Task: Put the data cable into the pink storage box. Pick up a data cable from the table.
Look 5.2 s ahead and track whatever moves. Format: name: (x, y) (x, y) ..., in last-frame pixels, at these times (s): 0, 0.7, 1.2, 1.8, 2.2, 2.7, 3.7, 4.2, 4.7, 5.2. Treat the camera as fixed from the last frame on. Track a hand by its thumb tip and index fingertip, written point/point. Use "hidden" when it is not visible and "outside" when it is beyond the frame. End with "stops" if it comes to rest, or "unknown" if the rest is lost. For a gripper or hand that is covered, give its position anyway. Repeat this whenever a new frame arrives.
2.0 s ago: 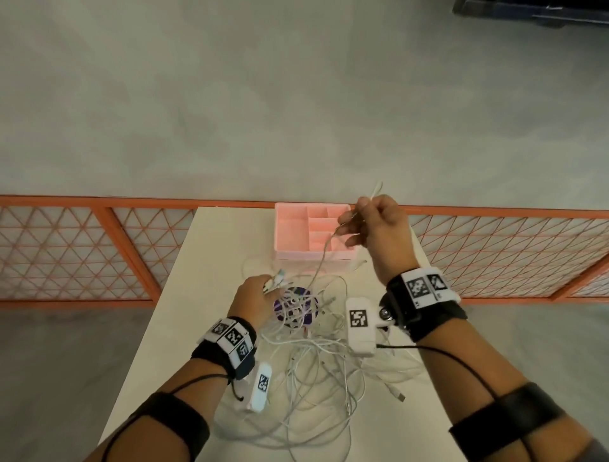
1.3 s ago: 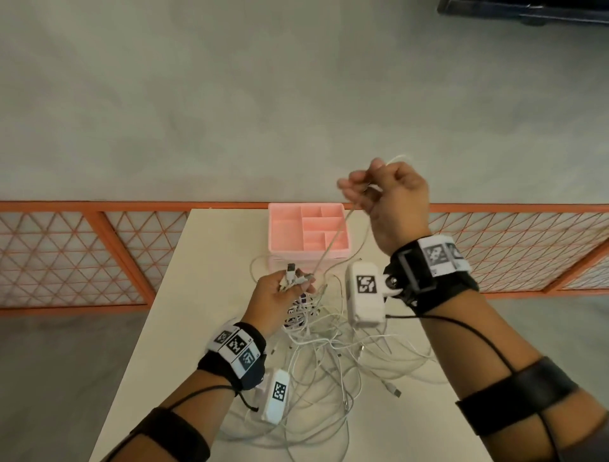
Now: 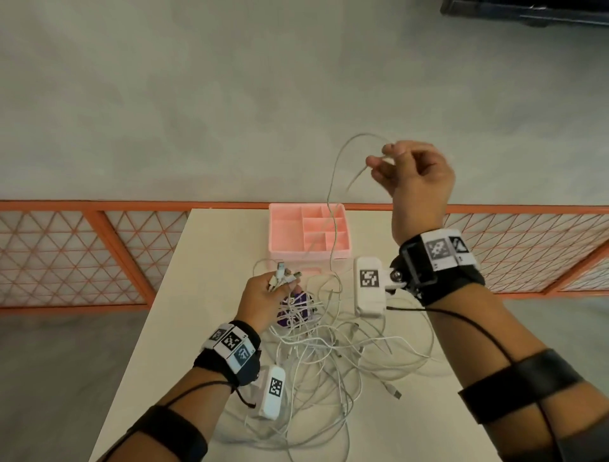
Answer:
bunch of white data cables: (284, 280) (282, 237) (305, 275) (269, 266) (285, 260) (311, 254) (302, 255) (224, 245) (255, 298) (263, 319)
left hand: (294, 280)/(299, 279) (294, 234)/(303, 236) (316, 276)/(322, 281) (281, 264)/(291, 267) (296, 260)/(305, 262) (324, 254)/(336, 259) (314, 232)/(325, 250) (184, 185)/(206, 199) (248, 243)/(260, 257) (270, 283)/(269, 291)
right hand: (395, 150)/(393, 152) (305, 254)/(300, 257) (347, 187)/(337, 192) (489, 232)/(479, 236) (478, 331)/(491, 325) (365, 269)/(373, 289) (329, 283)/(328, 260) (399, 327)/(419, 344) (542, 319)/(554, 336) (467, 388)/(485, 388)

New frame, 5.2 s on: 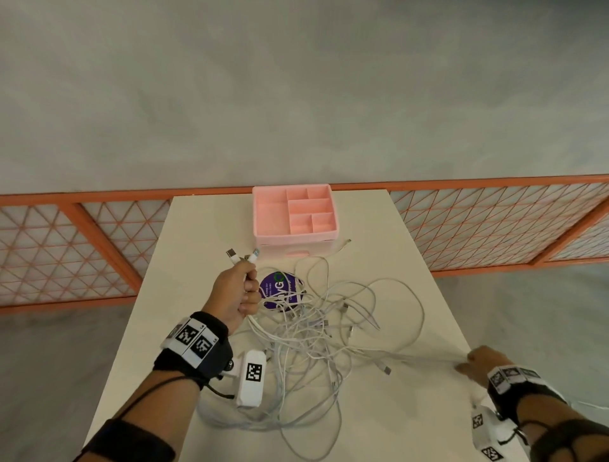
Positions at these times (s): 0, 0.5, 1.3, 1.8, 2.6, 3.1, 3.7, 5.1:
bunch of white data cables: (249, 305) (257, 296) (256, 294) (267, 283) (276, 283) (276, 286) (265, 277) (290, 266)
white data cable: hidden (348, 310) (332, 306) (279, 273) hidden hidden hidden hidden
left hand: (253, 268)/(251, 277) (261, 282)/(260, 287) (257, 285)/(261, 286) (266, 266)/(278, 269) (282, 272)/(290, 281) (279, 284)/(289, 282) (262, 259)/(276, 262) (301, 252)/(301, 264)
right hand: (455, 360)/(472, 359) (369, 323)/(371, 330) (341, 306)/(345, 312) (281, 266)/(283, 282) (274, 255)/(269, 238) (278, 263)/(264, 258) (269, 291)/(271, 305) (309, 274)/(313, 267)

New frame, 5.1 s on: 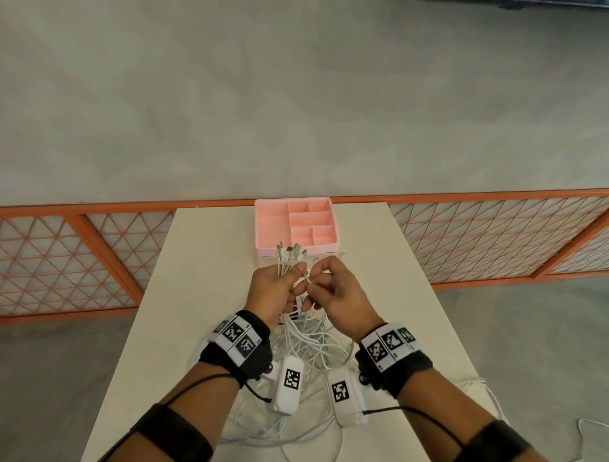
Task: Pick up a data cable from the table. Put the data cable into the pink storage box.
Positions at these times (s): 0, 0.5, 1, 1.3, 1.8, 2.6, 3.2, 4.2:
bunch of white data cables: (291, 278) (289, 272) (264, 287) (264, 282) (234, 279) (269, 324) (271, 321) (274, 302)
white data cable: hidden hidden hidden hidden hidden (338, 340) (338, 340) (321, 292)
left hand: (302, 265)/(302, 276) (301, 279)/(302, 284) (267, 260)/(278, 272) (264, 257)/(269, 266) (210, 240)/(217, 245) (266, 304)/(270, 316) (271, 306)/(274, 318) (274, 295)/(280, 299)
right hand: (310, 286)/(314, 280) (324, 233)/(309, 235) (429, 246)/(419, 235) (436, 258)/(455, 260) (312, 303)/(332, 318) (430, 320)/(438, 335) (346, 354)/(358, 362) (311, 273)/(309, 280)

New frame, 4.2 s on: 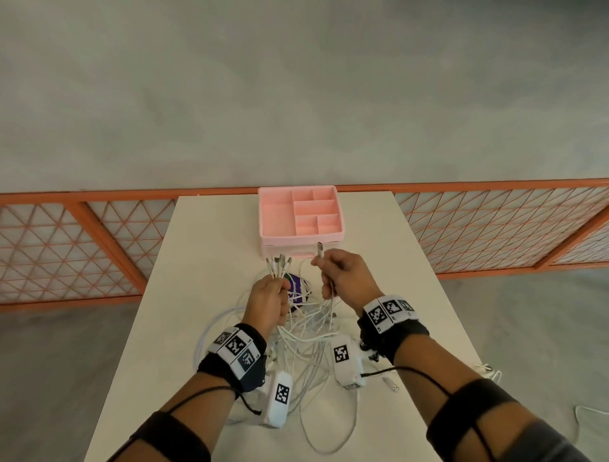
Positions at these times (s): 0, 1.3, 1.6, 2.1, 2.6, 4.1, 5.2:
bunch of white data cables: (280, 291) (262, 290) (266, 284) (292, 280) (285, 270) (277, 278) (270, 281)
left hand: (280, 284)/(286, 288) (247, 251)/(258, 267) (265, 248)/(267, 265) (307, 278)/(306, 276) (297, 268)/(299, 268) (292, 269)/(292, 274) (257, 235)/(273, 253)
right hand: (318, 262)/(315, 269) (331, 313)/(335, 322) (320, 245)/(321, 243) (314, 231)/(314, 214) (327, 282)/(323, 267) (312, 249)/(321, 257) (424, 288)/(437, 296)

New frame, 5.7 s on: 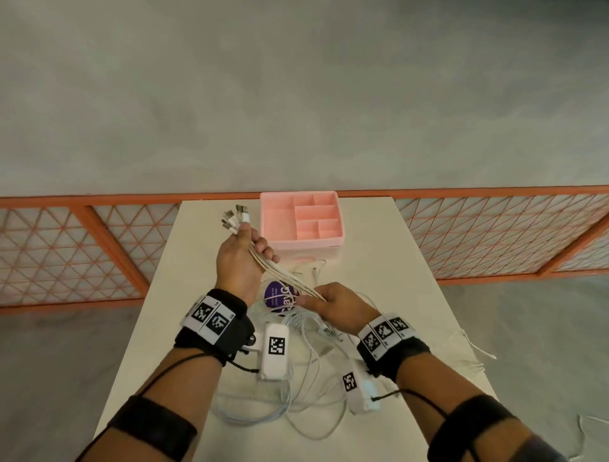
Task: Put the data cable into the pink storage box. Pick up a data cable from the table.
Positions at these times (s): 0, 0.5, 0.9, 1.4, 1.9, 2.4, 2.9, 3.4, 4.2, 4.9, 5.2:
bunch of white data cables: (266, 265) (274, 323) (289, 333) (292, 329) (281, 319) (289, 298) (284, 292) (298, 290) (278, 285) (267, 298) (290, 288)
white data cable: (387, 386) (387, 386) (387, 386) (380, 347) (372, 307) (333, 242) hidden hidden hidden hidden hidden
left hand: (245, 223)/(256, 239) (278, 277)/(278, 293) (302, 295)/(301, 312) (301, 295)/(303, 312) (278, 287)/(285, 300) (291, 275)/(295, 294) (285, 273)/(296, 288) (297, 286)/(312, 295) (272, 253)/(281, 265) (276, 259)/(271, 271) (306, 271)/(305, 275)
right hand: (295, 298)/(319, 316) (418, 335)/(431, 351) (446, 400)/(450, 395) (377, 368)/(387, 363) (372, 317)/(375, 321) (327, 234)/(323, 246) (295, 285)/(289, 285) (285, 267)/(283, 244) (276, 302)/(278, 285) (353, 322)/(342, 322) (325, 285)/(317, 287)

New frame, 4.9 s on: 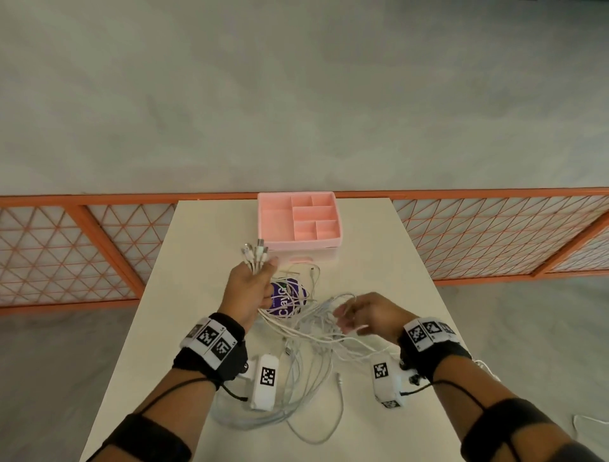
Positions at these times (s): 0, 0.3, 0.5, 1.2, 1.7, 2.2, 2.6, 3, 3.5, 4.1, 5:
bunch of white data cables: (265, 300) (288, 290) (287, 289) (288, 292) (290, 291) (272, 290) (281, 289) (266, 302) (295, 288) (264, 298) (266, 324)
left hand: (274, 261)/(268, 272) (304, 273)/(303, 276) (302, 266)/(305, 268) (298, 279)/(299, 279) (304, 273)/(307, 278) (284, 265)/(284, 268) (298, 265)/(297, 269) (274, 263)/(280, 274) (299, 235)/(305, 252) (225, 239)/(234, 251) (276, 288)/(272, 301)
right hand: (351, 323)/(339, 324) (323, 287)/(315, 288) (324, 272)/(309, 275) (367, 280)/(366, 258) (327, 224)/(324, 242) (381, 247)/(381, 240) (328, 247)/(327, 259) (463, 227)/(453, 232) (282, 326)/(287, 320) (421, 310)/(433, 327) (337, 316)/(341, 330)

